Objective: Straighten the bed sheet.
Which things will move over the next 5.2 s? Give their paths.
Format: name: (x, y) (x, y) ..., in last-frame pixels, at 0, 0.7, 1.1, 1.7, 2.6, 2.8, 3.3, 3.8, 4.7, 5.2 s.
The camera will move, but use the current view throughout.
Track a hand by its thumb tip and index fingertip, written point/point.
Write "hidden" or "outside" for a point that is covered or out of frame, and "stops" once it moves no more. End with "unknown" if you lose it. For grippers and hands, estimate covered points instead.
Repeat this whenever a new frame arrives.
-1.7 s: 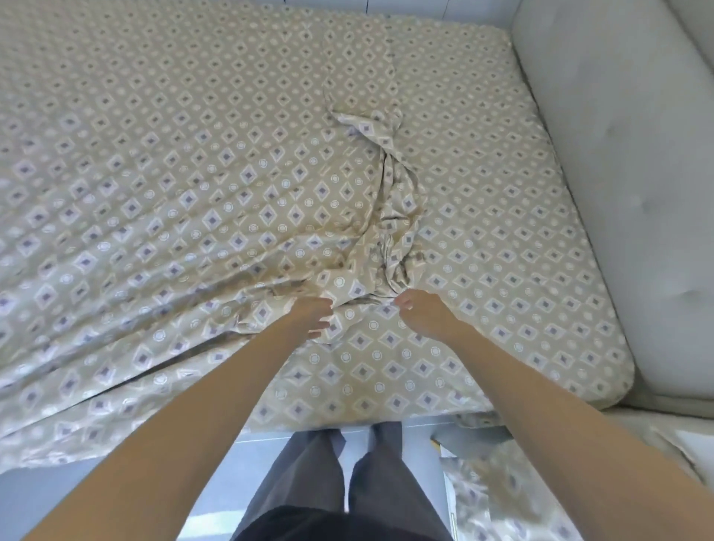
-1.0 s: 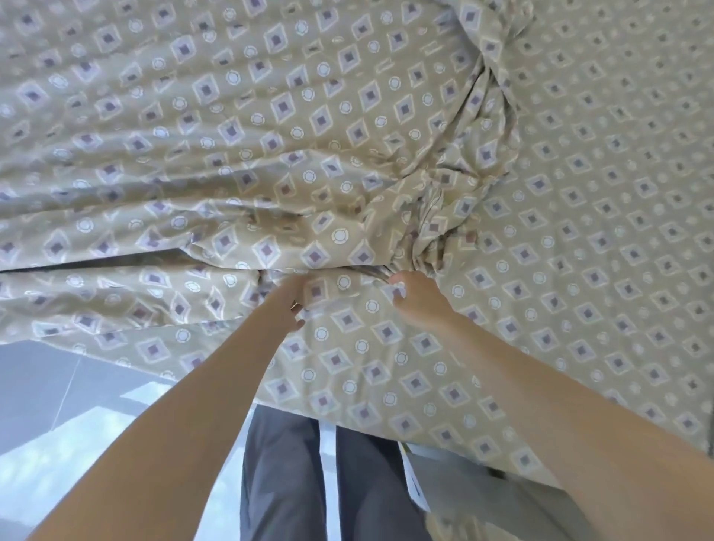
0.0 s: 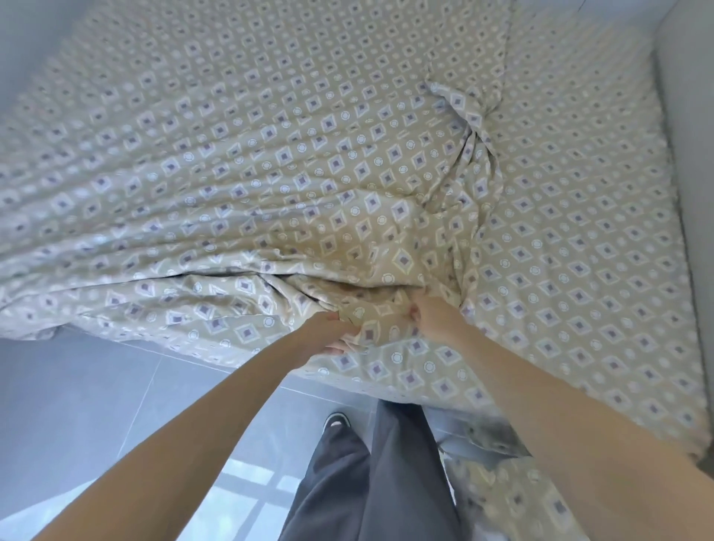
beige diamond-patterned bed sheet: (268, 167) (245, 195) (230, 229) (172, 230) (163, 261) (159, 278) (162, 327) (194, 298) (232, 305) (250, 332)
left hand: (360, 329)/(360, 326) (349, 403)/(332, 435) (301, 509)/(307, 512) (279, 507)/(302, 499) outside outside outside outside outside outside
right hand: (418, 312)/(412, 310) (469, 407)/(464, 393) (480, 520)/(474, 501) outside outside outside outside outside outside outside

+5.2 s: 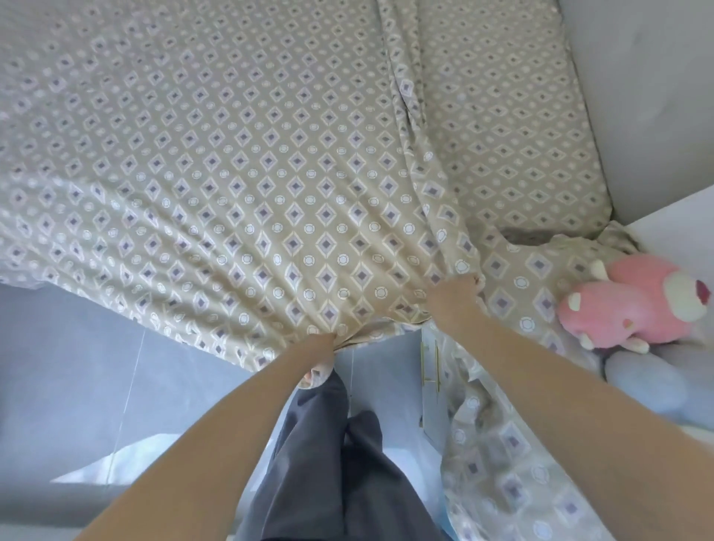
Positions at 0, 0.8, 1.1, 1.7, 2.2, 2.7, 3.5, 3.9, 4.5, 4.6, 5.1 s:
beige diamond-patterned bed sheet: (234, 145) (264, 117) (264, 117) (301, 111) (311, 119) (314, 116) (298, 85) (283, 74) (282, 100) (283, 106) (273, 118)
left hand: (318, 369)/(332, 342) (332, 248)/(343, 246) (357, 185)/(365, 182) (400, 170)/(395, 171) (409, 174)/(401, 180) (406, 165)/(405, 174) (382, 153)/(372, 148) (347, 150)/(335, 142) (316, 169)/(314, 167) (317, 175)/(312, 178) (320, 171)/(316, 181)
right hand: (457, 307)/(451, 312) (418, 278)/(420, 278) (431, 210)/(433, 213) (430, 195)/(415, 198) (434, 199)/(424, 199) (425, 197)/(418, 201) (409, 199)/(417, 190) (377, 221)/(389, 201) (314, 239)/(329, 236) (327, 240)/(335, 239) (379, 198)/(386, 192)

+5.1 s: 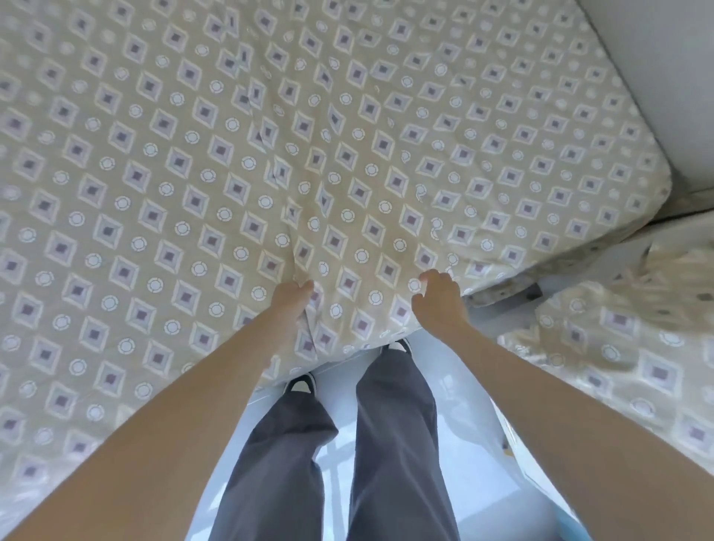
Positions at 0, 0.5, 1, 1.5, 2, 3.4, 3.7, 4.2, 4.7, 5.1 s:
beige diamond-patterned bed sheet: (178, 212) (214, 183) (238, 194) (234, 227) (252, 271) (261, 265) (465, 258) stops
left hand: (310, 281)/(304, 290) (296, 242)/(306, 247) (302, 246)/(312, 267) (321, 311)/(327, 327) (331, 328)/(335, 330) (365, 326)/(369, 317) (366, 329)/(364, 312) (348, 240)/(344, 208) unknown
right hand: (424, 294)/(421, 275) (414, 219)/(422, 207) (427, 205)/(429, 220) (452, 280)/(451, 276) (472, 277)/(479, 257) (464, 300)/(447, 297) (456, 305)/(443, 289) (542, 193)/(513, 174) unknown

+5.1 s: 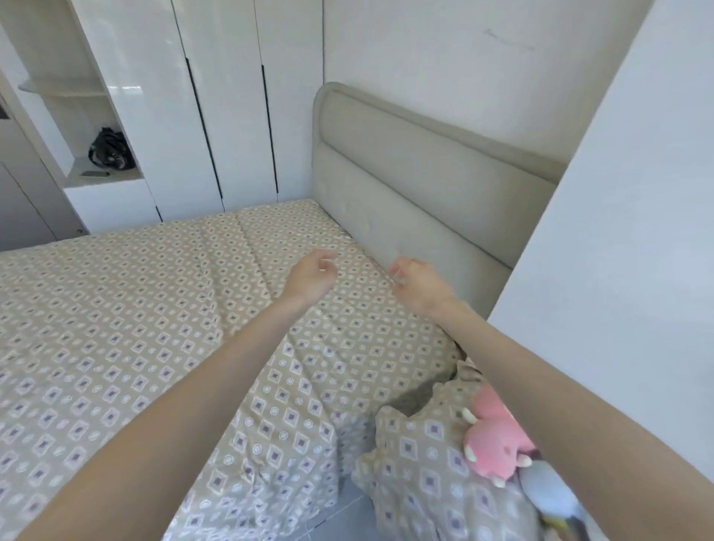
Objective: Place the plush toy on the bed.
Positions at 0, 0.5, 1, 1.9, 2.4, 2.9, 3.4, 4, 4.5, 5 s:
pink plush bear: (496, 435) (496, 435) (495, 429) (487, 441) (481, 416) (372, 378) (123, 419) (9, 450) (65, 435) (65, 459)
light blue plush toy: (549, 489) (549, 489) (549, 489) (562, 498) (549, 465) (444, 395) (215, 392) (109, 407) (134, 405) (118, 419)
brown teddy bear: hidden outside outside outside outside (516, 442) (283, 401) (169, 404) (183, 405) (176, 409)
left hand: (331, 264)/(337, 251) (533, 389)/(529, 373) (557, 455)/(530, 402) (521, 451)/(495, 387) (516, 431)/(481, 369) (402, 405)/(347, 350) (128, 433)/(33, 418) outside (56, 423)/(3, 423) (32, 453)/(18, 445)
right hand: (401, 285)/(392, 272) (600, 425)/(591, 405) (608, 508)/(657, 494) (577, 470)/(628, 499) (576, 450)/(611, 459) (461, 386)/(490, 372) (197, 380)/(239, 347) (82, 386)/(127, 361) (119, 386)/(147, 369) (109, 398)/(117, 389)

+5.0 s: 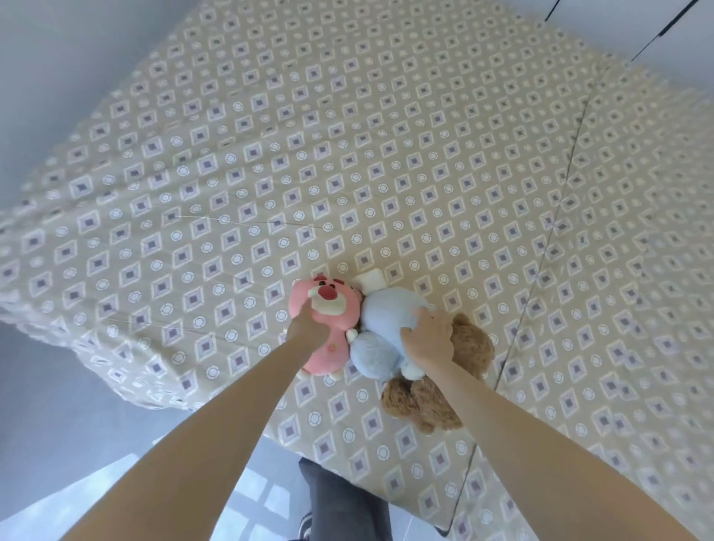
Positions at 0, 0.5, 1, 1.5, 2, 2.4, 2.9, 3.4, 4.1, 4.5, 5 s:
left hand: (319, 330)/(310, 293) (131, 300)/(132, 272) outside outside/(28, 300) (35, 344)/(77, 330) outside/(34, 253) outside outside outside outside outside
right hand: (409, 326)/(417, 310) (259, 283)/(259, 271) (54, 371)/(83, 356) (99, 352)/(119, 322) (105, 385)/(128, 353) (68, 303)/(89, 292) outside outside outside outside outside

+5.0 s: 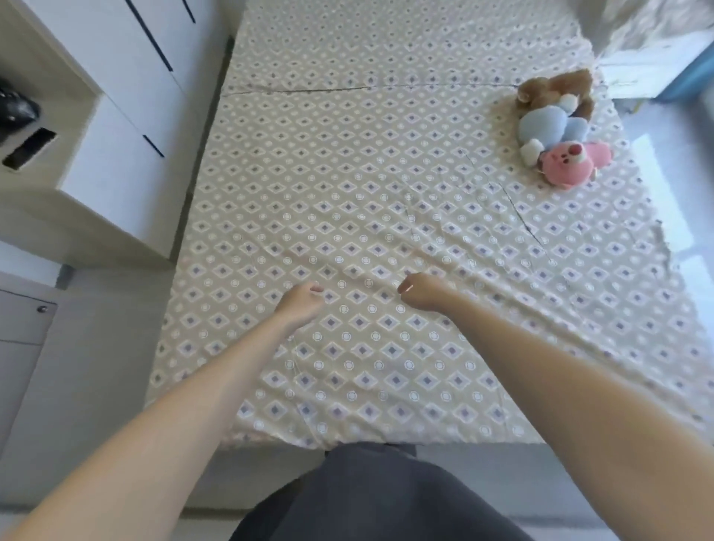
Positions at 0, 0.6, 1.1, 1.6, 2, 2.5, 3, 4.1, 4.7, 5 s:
beige diamond-patterned bed sheet: (396, 223) (396, 223) (396, 223) (371, 257) (365, 266) (360, 272) (353, 275) (334, 285) stops
left hand: (315, 296)/(322, 285) (314, 323)/(316, 321) (265, 368)/(272, 372) (260, 429)/(275, 408) (258, 421)/(256, 422) (240, 440)/(239, 440) (243, 435)/(245, 438) (161, 397)/(178, 398) (151, 398)/(151, 404) (155, 400)/(160, 403)
right hand: (412, 292)/(406, 295) (403, 352)/(396, 347) (299, 415)/(301, 400) (296, 442)/(298, 421) (291, 443)/(286, 442) (274, 459)/(278, 450) (273, 463)/(275, 442) (170, 439)/(184, 421) (164, 443)/(166, 438) (161, 445)/(160, 441)

